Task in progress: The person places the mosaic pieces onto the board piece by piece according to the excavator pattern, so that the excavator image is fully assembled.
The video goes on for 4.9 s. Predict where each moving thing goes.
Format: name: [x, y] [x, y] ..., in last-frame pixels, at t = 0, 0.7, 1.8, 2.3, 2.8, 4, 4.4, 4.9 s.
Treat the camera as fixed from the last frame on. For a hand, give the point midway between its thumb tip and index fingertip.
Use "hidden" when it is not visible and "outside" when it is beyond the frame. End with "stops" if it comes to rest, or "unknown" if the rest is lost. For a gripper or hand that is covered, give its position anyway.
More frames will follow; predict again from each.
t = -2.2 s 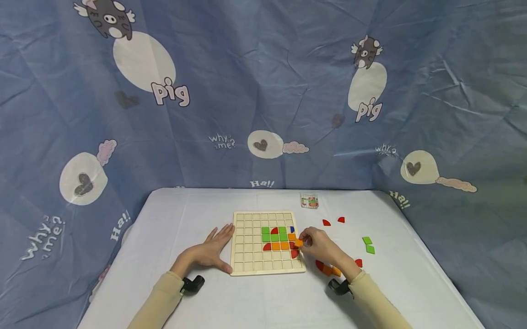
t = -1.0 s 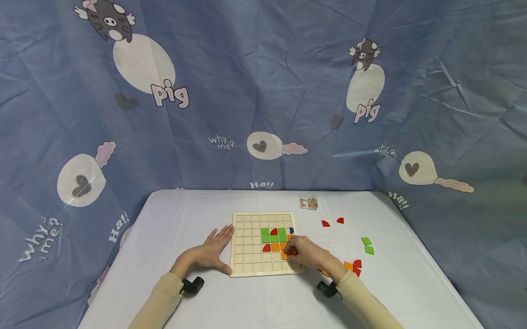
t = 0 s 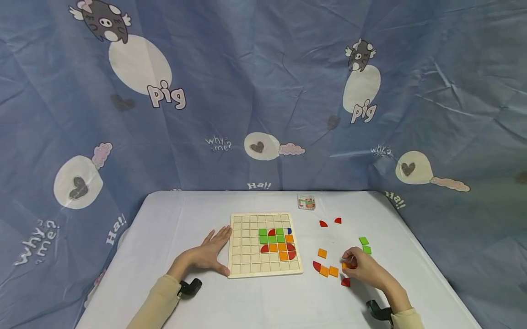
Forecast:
orange square tile: [346, 266] [343, 264] [275, 257] stops
right hand: [336, 265] [336, 266] [268, 258] [267, 258] [282, 241] [315, 228] stops

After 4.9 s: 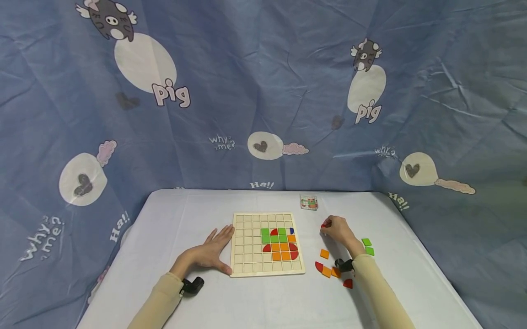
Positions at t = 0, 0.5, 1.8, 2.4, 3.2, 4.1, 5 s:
red quarter-circle tile: [324, 226] [305, 228] [267, 254] stops
red quarter-circle tile: [341, 221] [341, 221] [341, 221] [341, 221] [341, 221] [341, 221] [328, 223]
right hand: [318, 229] [297, 232] [260, 257] [260, 257] [274, 245] [335, 222] [324, 225]

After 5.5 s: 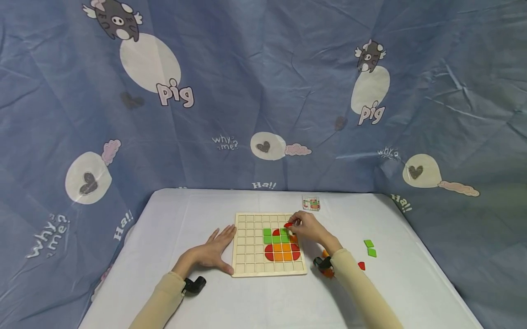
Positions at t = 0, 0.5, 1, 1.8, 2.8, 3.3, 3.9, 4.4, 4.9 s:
red quarter-circle tile: [288, 225] [269, 226] stops
orange square tile: [338, 273] [338, 273] [338, 273] [338, 273] [338, 273] [337, 273] [334, 268] [302, 234] [279, 223]
right hand: [284, 226] [264, 226] [262, 225] [266, 222] [326, 256] [328, 274] [329, 269] [296, 236] [273, 224]

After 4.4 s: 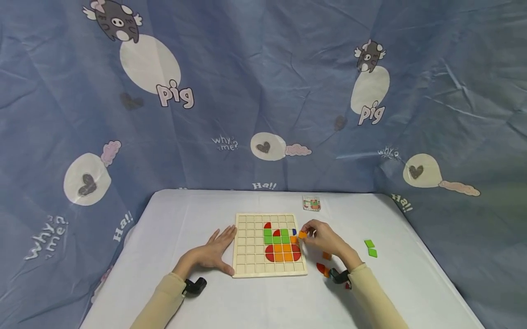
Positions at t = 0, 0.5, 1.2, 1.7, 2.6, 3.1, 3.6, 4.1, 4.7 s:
orange square tile: [302, 235] [280, 223] [275, 225] stops
red quarter-circle tile: [321, 268] [321, 268] [321, 268] [321, 268] [321, 268] [322, 264] [320, 261] stops
right hand: [297, 237] [273, 225] [270, 225] [271, 224] [316, 260] [319, 268] [316, 263] [318, 259] [334, 267]

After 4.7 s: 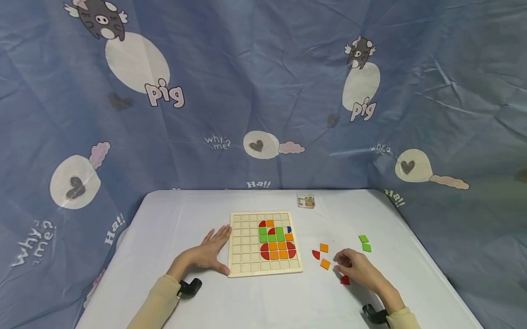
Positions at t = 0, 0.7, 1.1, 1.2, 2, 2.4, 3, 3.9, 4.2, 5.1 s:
red quarter-circle tile: [316, 254] [314, 248] [311, 243] [311, 243] [309, 239] [297, 229] [280, 219] [278, 222] stops
right hand: [328, 263] [307, 249] [304, 237] [304, 237] [302, 240] [289, 231] [273, 222] [271, 224] [271, 224] [318, 230]

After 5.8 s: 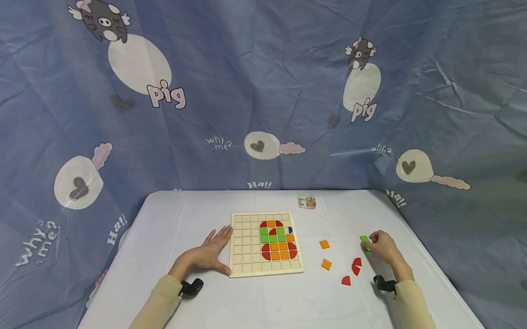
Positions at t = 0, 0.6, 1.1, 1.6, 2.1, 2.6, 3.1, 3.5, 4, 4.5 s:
green square tile: [364, 239] [363, 239] [327, 231] [270, 230] [255, 229] stops
right hand: [362, 241] [359, 241] [322, 233] [265, 231] [250, 230] [249, 233] [259, 229] [301, 236] [317, 246] [318, 246]

